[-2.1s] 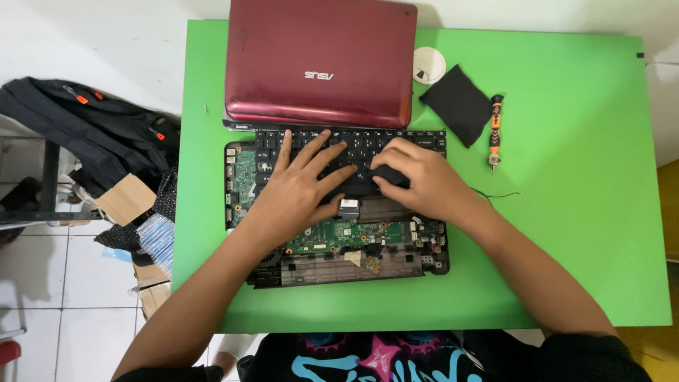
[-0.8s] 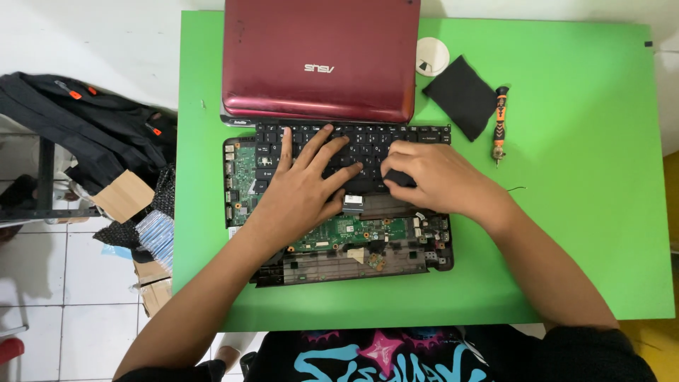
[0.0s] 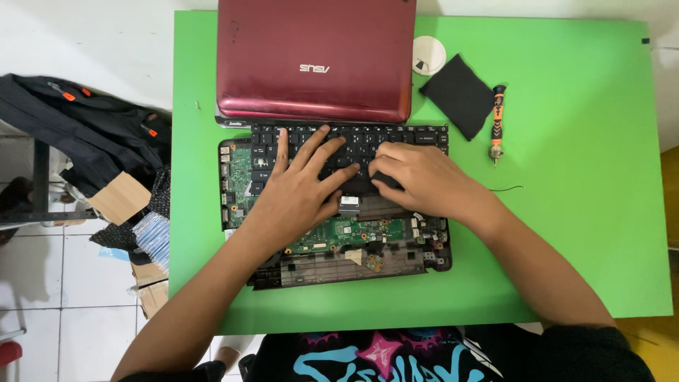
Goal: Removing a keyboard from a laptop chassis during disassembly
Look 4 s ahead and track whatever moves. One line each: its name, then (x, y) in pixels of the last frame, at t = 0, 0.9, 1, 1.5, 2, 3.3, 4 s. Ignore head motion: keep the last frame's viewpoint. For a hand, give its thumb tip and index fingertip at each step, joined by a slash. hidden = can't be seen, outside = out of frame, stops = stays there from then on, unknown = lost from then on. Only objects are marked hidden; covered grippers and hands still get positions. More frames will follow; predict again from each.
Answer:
small wadded black cloth: (387, 180) (402, 168) (408, 171) (404, 172) (411, 172) (421, 167) (416, 180)
right hand: (377, 184)/(383, 177) (389, 173)/(398, 164) (397, 180)/(407, 170) (395, 177)/(399, 169) (402, 180)/(402, 169) (412, 176)/(407, 163) (407, 188)/(406, 175)

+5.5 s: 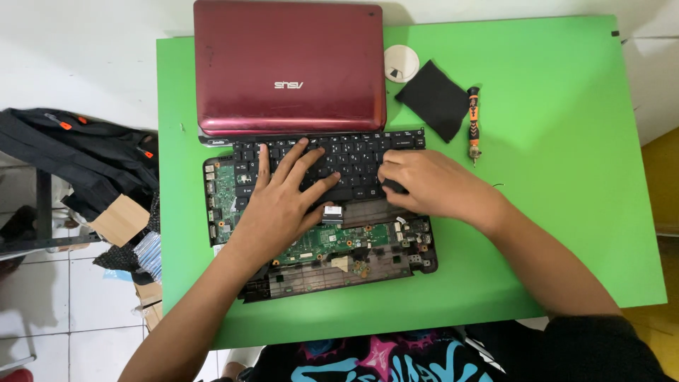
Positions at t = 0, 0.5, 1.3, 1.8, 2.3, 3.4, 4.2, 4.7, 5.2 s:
small wadded black cloth: (395, 187) (410, 183) (412, 170) (424, 169) (421, 170) (428, 174) (429, 176) (420, 181) (434, 185)
right hand: (385, 190)/(389, 183) (405, 189)/(403, 180) (405, 176)/(398, 164) (418, 176)/(412, 167) (415, 178)/(406, 168) (422, 180)/(412, 175) (424, 183)/(417, 176) (413, 186)/(402, 172) (421, 194)/(424, 183)

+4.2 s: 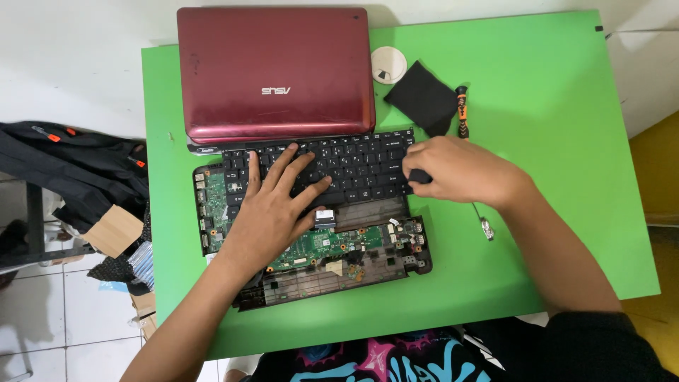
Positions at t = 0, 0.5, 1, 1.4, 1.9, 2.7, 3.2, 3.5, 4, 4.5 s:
small wadded black cloth: (420, 176) (411, 182) (425, 185) (413, 191) (412, 196) (405, 191) (400, 193) (389, 194) (380, 198) (364, 189)
left hand: (321, 207)/(328, 182) (321, 207)/(328, 181) (320, 207)/(328, 181) (320, 207)/(328, 181) (321, 206)/(328, 181) (319, 206)/(328, 181) (320, 208)/(323, 181) (311, 209)/(309, 171) (301, 215)/(300, 173) (302, 213)/(297, 173)
right hand: (416, 184)/(408, 177) (404, 187)/(393, 173) (413, 194)/(415, 183) (401, 196)/(402, 187) (400, 200)/(405, 193) (391, 193)/(395, 185) (388, 195)/(386, 186) (377, 192)/(375, 185) (366, 200)/(366, 192) (351, 192)/(357, 184)

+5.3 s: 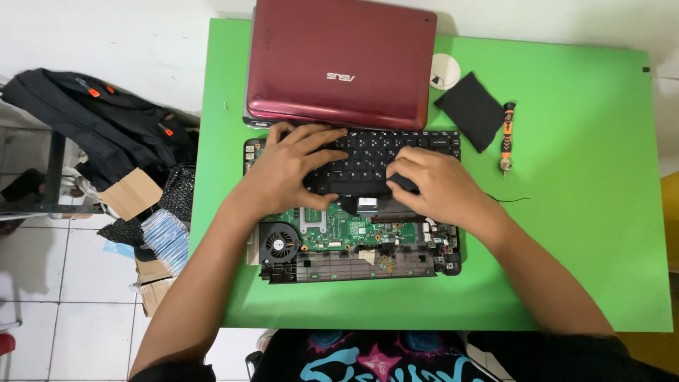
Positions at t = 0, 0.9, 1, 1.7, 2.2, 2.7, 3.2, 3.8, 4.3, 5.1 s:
small wadded black cloth: (403, 184) (386, 184) (373, 182) (350, 180) (338, 186) (327, 193) hidden hidden hidden (354, 206)
left hand: (334, 199)/(342, 159) (313, 173)/(325, 151) (313, 171)/(326, 150) (313, 172)/(326, 150) (310, 171)/(327, 148) (312, 171)/(326, 147) (309, 166)/(321, 145) (306, 156)/(316, 144) (305, 158)/(314, 143) (301, 138)/(303, 134)
right hand: (392, 185)/(393, 178) (376, 189)/(371, 181) (361, 190)/(357, 181) (337, 189)/(330, 188) (316, 186)/(319, 181) (318, 195)/(326, 186) (294, 197)/(306, 193) (278, 200)/(283, 195) (297, 201)/(301, 196) (340, 203)/(337, 157)

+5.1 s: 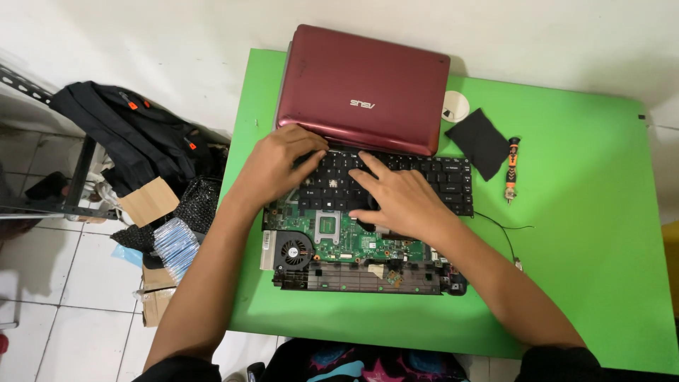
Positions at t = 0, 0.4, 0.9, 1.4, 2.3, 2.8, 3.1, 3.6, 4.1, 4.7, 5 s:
black laptop keyboard with silver back: (381, 183) (402, 173) (438, 128) (364, 192) (358, 201) stops
small wadded black cloth: (368, 222) (408, 208) (473, 187) (500, 252) (443, 194) (447, 207) (449, 194) (447, 196) (448, 210) (452, 224) (443, 192)
left hand: (326, 155)/(328, 152) (315, 134)/(320, 135) (332, 145)/(313, 113) (306, 175)/(312, 159) (392, 238)/(404, 221) stops
right hand: (355, 217)/(355, 175) (381, 187)/(380, 185) (483, 152)/(485, 154) (476, 239)/(476, 257) (429, 192)/(427, 179) (434, 207)/(431, 197) (439, 194)/(437, 182) (437, 196)/(434, 185) (437, 212)/(432, 204) (440, 232)/(433, 227) (431, 192)/(427, 179)

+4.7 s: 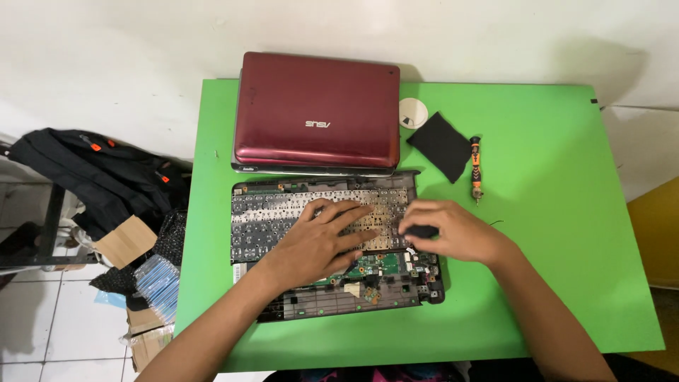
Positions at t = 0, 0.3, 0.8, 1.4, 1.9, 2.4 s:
small wadded black cloth: (421, 231) (409, 200) (407, 191) (410, 232) (407, 215) (407, 211)
right hand: (411, 241)/(404, 237) (398, 202)/(392, 189) (400, 195)/(396, 186) (406, 239)/(390, 232) (399, 221)/(390, 208) (397, 217)/(391, 209)

